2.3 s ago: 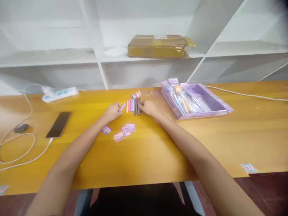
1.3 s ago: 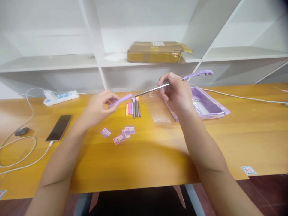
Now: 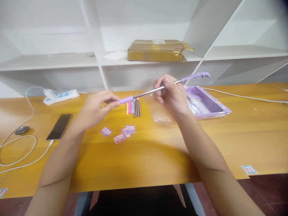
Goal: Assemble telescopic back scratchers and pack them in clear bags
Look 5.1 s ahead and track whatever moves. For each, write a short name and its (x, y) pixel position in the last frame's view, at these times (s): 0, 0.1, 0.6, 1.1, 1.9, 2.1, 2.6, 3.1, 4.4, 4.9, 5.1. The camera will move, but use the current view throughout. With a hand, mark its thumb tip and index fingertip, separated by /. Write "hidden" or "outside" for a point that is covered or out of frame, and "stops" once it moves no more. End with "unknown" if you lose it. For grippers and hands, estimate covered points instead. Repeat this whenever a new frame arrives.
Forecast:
purple handle grip: (121, 101) (120, 102) (117, 98) (111, 92) (115, 96) (116, 97) (118, 98) (115, 97) (62, 80) stops
telescopic rod with purple claw: (171, 84) (171, 85) (160, 81) (149, 84) (147, 89) (147, 90) (146, 91) (143, 89) (151, 71) (157, 74) (157, 73)
left hand: (119, 102)/(120, 104) (119, 103)/(120, 105) (116, 99)/(117, 100) (109, 94)/(110, 95) (112, 98)/(114, 99) (113, 99)/(115, 100) (115, 100)/(118, 100) (113, 98)/(115, 99) (72, 84)/(76, 78) (69, 84)/(73, 78) (68, 84)/(73, 78)
right hand: (165, 75)/(158, 88) (163, 77)/(156, 89) (170, 71)/(157, 77) (165, 71)/(163, 77) (159, 78)/(157, 84) (155, 81)/(154, 87) (153, 82)/(152, 89) (149, 89)/(144, 83) (213, 61)/(213, 67) (227, 64)/(226, 69) (227, 63)/(227, 69)

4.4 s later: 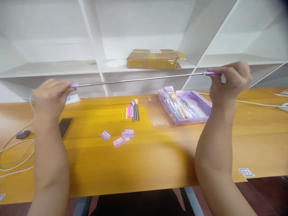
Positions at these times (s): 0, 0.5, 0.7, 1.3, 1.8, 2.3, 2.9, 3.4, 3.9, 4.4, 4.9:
purple handle grip: (68, 86) (68, 88) (67, 88) (72, 88) (84, 92) (105, 99) (115, 105) (115, 105) (114, 106) (96, 101) (64, 94)
telescopic rod with purple claw: (148, 79) (155, 81) (154, 80) (144, 81) (139, 84) (140, 90) (134, 101) (134, 102) (133, 103) (133, 94) (142, 82)
left hand: (77, 90)/(80, 85) (73, 90)/(78, 84) (73, 90)/(77, 84) (78, 88)/(81, 89) (87, 92)/(90, 92) (106, 100)/(110, 100) (113, 106)/(119, 107) (112, 107)/(119, 108) (116, 108)/(117, 109) (100, 103)/(98, 106) (70, 93)/(65, 100)
right hand: (205, 69)/(206, 74) (219, 72)/(218, 76) (219, 71)/(219, 76) (205, 77)/(198, 76) (180, 79)/(175, 81) (163, 85)/(156, 87) (145, 100)/(136, 101) (142, 101)/(135, 102) (138, 103)/(135, 104) (154, 90)/(149, 93) (203, 73)/(196, 74)

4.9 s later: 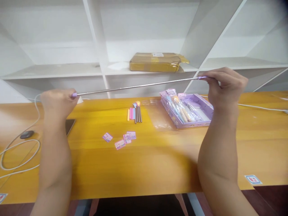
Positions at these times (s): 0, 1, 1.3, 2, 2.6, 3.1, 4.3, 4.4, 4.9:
purple handle grip: (68, 96) (73, 98) (75, 97) (71, 97) (111, 109) (112, 112) (110, 111) (106, 109) (73, 96)
telescopic rod with purple claw: (145, 85) (162, 82) (160, 84) (155, 83) (133, 104) (132, 108) (133, 110) (132, 107) (139, 90)
left hand: (74, 95)/(69, 102) (79, 98)/(75, 104) (79, 98)/(76, 103) (76, 97)/(73, 102) (113, 108)/(110, 112) (112, 110)/(112, 115) (111, 111)/(108, 117) (108, 109)/(105, 115) (74, 97)/(73, 101)
right hand: (205, 77)/(198, 77) (236, 72)/(231, 69) (231, 76)/(225, 73) (229, 72)/(220, 73) (149, 102)/(139, 102) (142, 108)/(133, 107) (143, 107)/(138, 110) (147, 103)/(140, 105) (197, 78)/(184, 80)

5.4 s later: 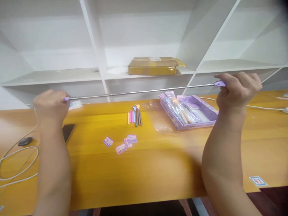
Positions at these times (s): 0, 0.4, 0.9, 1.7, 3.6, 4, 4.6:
purple handle grip: (60, 100) (61, 100) (64, 100) (98, 108) (104, 115) (108, 113) (122, 122)
telescopic rod with purple claw: (150, 91) (150, 90) (147, 89) (139, 99) (118, 106) (121, 105) (133, 115)
clear plastic bag: (158, 116) (158, 116) (158, 116) (158, 116) (158, 116) (148, 110) (126, 96)
left hand: (65, 100)/(62, 103) (65, 99)/(64, 104) (69, 100)/(66, 106) (103, 107)/(100, 111) (107, 113)/(110, 111) (109, 115)/(112, 117) (131, 128)/(135, 125)
right hand: (226, 76)/(212, 76) (222, 83)/(212, 77) (208, 83)/(206, 80) (166, 95)/(167, 93) unknown

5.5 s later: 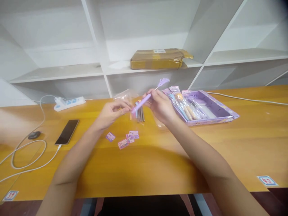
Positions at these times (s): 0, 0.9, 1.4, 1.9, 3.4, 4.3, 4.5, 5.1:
purple handle grip: (142, 103) (155, 115) (173, 114) (164, 111) (139, 106) (122, 108) (123, 110) (126, 111)
telescopic rod with purple claw: (160, 85) (151, 84) (149, 86) (137, 103) (107, 96) (92, 97) (96, 96) (104, 94)
clear plastic bag: (128, 102) (104, 94) (94, 98) (89, 99) (95, 94) (106, 104) (107, 102) (107, 97)
left hand: (130, 110)/(129, 112) (107, 95)/(117, 92) (118, 96)/(113, 99) (114, 96)/(108, 101) (107, 94)/(106, 97) (127, 106)/(126, 108) (128, 108)/(128, 109) (137, 124)/(137, 120)
right hand: (150, 89)/(148, 96) (138, 105)/(141, 102) (152, 96)/(157, 102) (148, 107)/(156, 115) (149, 114)/(144, 113) (145, 131)/(138, 108) (143, 119)/(142, 121) (134, 119)/(136, 116)

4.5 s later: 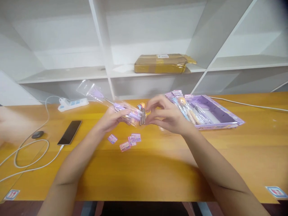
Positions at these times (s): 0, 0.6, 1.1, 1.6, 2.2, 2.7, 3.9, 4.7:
purple handle grip: (127, 112) (130, 113) (132, 119) (140, 158) (142, 171) (140, 195) (140, 201) (141, 201)
telescopic rod with purple claw: (102, 97) (109, 96) (117, 99) (136, 131) (142, 142) (134, 161) (136, 164) (138, 164)
clear plastic bag: (111, 104) (111, 98) (121, 103) (137, 141) (141, 155) (137, 180) (138, 182) (139, 181)
purple and pink label card: (136, 137) (136, 137) (136, 137) (136, 137) (136, 137) (136, 137) (143, 132) (139, 135)
left hand: (132, 110)/(132, 111) (141, 126)/(140, 122) (139, 133)/(140, 127) (142, 169)/(145, 162) (135, 148)/(136, 149) (130, 138)/(130, 137) (131, 143)/(134, 137) (127, 142)/(135, 135)
right hand: (147, 121)/(146, 123) (138, 121)/(140, 119) (136, 128)/(142, 122) (141, 165)/(140, 157) (139, 146)/(139, 149) (132, 172)/(134, 168) (143, 130)/(146, 131) (142, 134)/(142, 133)

